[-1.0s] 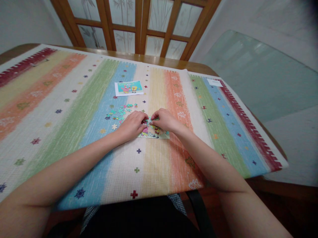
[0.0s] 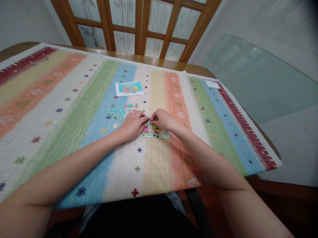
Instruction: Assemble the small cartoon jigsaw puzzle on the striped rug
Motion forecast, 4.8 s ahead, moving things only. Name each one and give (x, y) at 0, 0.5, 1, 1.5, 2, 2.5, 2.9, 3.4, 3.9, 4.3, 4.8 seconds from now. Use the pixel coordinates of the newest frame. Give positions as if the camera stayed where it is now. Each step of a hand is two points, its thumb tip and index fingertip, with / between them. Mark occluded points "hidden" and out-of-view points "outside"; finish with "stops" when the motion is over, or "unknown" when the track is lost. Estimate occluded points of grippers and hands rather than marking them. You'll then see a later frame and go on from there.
left hand: (146, 125)/(150, 121) (146, 125)/(150, 120) (146, 125)/(150, 121) (146, 125)/(150, 120) (148, 121)/(149, 119) (150, 119)/(148, 121) (146, 124)/(145, 121) (146, 125)/(146, 122) (146, 126)/(148, 124) (131, 118)/(137, 118) (114, 120)/(114, 119)
right hand: (152, 123)/(150, 125) (152, 124)/(151, 122) (152, 124)/(151, 126) (153, 123)/(151, 120) (154, 117)/(156, 114) (155, 118)/(154, 116) (151, 120)/(150, 120) (153, 118)/(152, 118) (156, 127)/(154, 127) (156, 123)/(154, 123) (143, 115)/(138, 115)

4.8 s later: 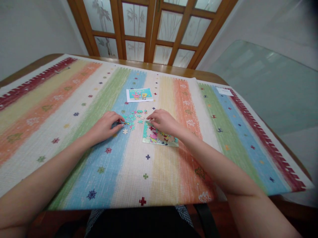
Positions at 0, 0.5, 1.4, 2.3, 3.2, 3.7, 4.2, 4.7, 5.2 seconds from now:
small turquoise patterned jigsaw piece: hidden (139, 118) (162, 126) (161, 128) (164, 130) (164, 130) (164, 130) (164, 130) hidden
left hand: (124, 125)/(124, 124) (127, 130)/(127, 126) (155, 136)/(159, 130) (155, 135)/(159, 131) (158, 137)/(161, 130) (160, 139)/(161, 131) (161, 139)/(162, 132) stops
right hand: (152, 121)/(147, 121) (140, 118)/(140, 118) (162, 125)/(164, 127) (161, 127)/(164, 129) (168, 141)/(165, 134) stops

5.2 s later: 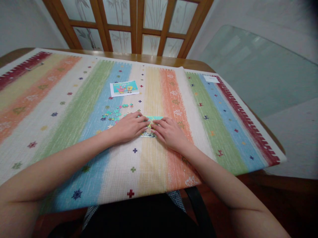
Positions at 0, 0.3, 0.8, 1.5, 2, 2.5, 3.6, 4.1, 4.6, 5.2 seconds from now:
small pink and teal jigsaw piece: (131, 105) (131, 105) (131, 105) (132, 106) (134, 108) (137, 109) (143, 127) stops
left hand: (148, 129)/(150, 125) (129, 109)/(135, 110) (109, 113)/(113, 111) (114, 117)/(119, 114) (116, 119)/(120, 115) (118, 122)/(123, 118) (127, 132)/(133, 127) (136, 139)/(143, 131) stops
right hand: (154, 132)/(151, 126) (153, 128)/(150, 122) (144, 111)/(139, 111) (133, 108)/(133, 106) (134, 109)/(137, 107) (137, 109)/(138, 105) (145, 126)/(148, 127) (144, 125)/(148, 128) (144, 126)/(148, 129) (147, 127)/(149, 126)

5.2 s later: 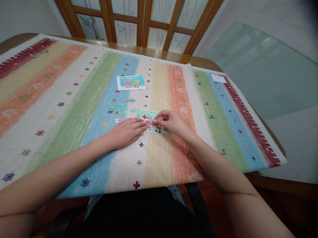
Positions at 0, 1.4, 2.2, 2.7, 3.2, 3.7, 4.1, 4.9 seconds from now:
left hand: (142, 134)/(148, 127) (142, 133)/(148, 127) (142, 135)/(149, 130) (142, 135)/(149, 131) (134, 123)/(140, 121) (127, 121)/(124, 116) (114, 115)/(112, 109) (113, 114)/(115, 109)
right hand: (153, 122)/(155, 122) (154, 120)/(155, 121) (152, 122)/(150, 121) (153, 122)/(151, 122) (153, 116)/(152, 114) (142, 103)/(141, 102) (136, 102)/(132, 101) (121, 112)/(120, 111)

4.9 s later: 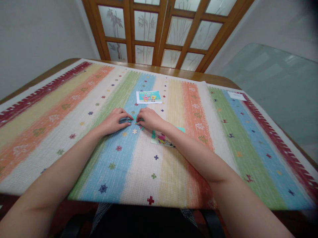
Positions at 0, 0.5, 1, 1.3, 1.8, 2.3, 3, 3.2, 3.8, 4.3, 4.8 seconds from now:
small multicolored jigsaw piece: (136, 122) (138, 118) (167, 127) (171, 134) (169, 138) (168, 139) (169, 141) hidden hidden hidden hidden
small teal and yellow jigsaw piece: hidden hidden hidden hidden hidden hidden hidden hidden hidden (129, 119) (136, 118)
left hand: (131, 124)/(133, 120) (137, 119)/(135, 120) (164, 128)/(161, 130) (169, 137)/(165, 138) (166, 148)/(170, 146) (166, 149)/(169, 147) (167, 149)/(169, 147) (166, 149)/(169, 147) (167, 150)/(170, 146) (131, 122)/(128, 118) (136, 122)/(134, 122)
right hand: (138, 123)/(137, 122) (141, 119)/(140, 118) (166, 124)/(169, 128) (169, 134)/(172, 138) (169, 136)/(172, 140) (170, 136)/(169, 135) (174, 151)/(170, 141) (176, 150)/(170, 141) (176, 145)/(169, 142) (171, 134)/(169, 135) (185, 132)/(180, 132)

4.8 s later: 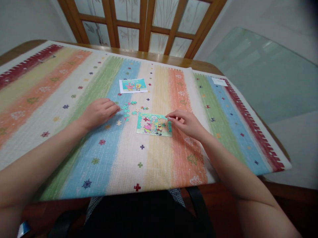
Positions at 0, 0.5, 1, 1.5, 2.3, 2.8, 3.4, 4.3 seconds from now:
small teal and yellow jigsaw piece: (120, 108) (167, 129) (170, 126) (163, 125) (162, 127) (163, 128) (164, 127) (162, 128)
left hand: (120, 113)/(118, 113) (163, 133)/(163, 132) (157, 134)/(161, 131) (157, 134)/(160, 133) (156, 134)/(159, 133) (157, 137)/(162, 135) (154, 138)/(163, 136) (154, 138)/(163, 136)
right hand: (169, 119)/(165, 120) (167, 130)/(166, 130) (169, 123)/(172, 122) (164, 124)/(164, 126) (163, 126)/(163, 127) (165, 131)/(162, 129) (165, 128)/(167, 126) (162, 132)/(163, 134)

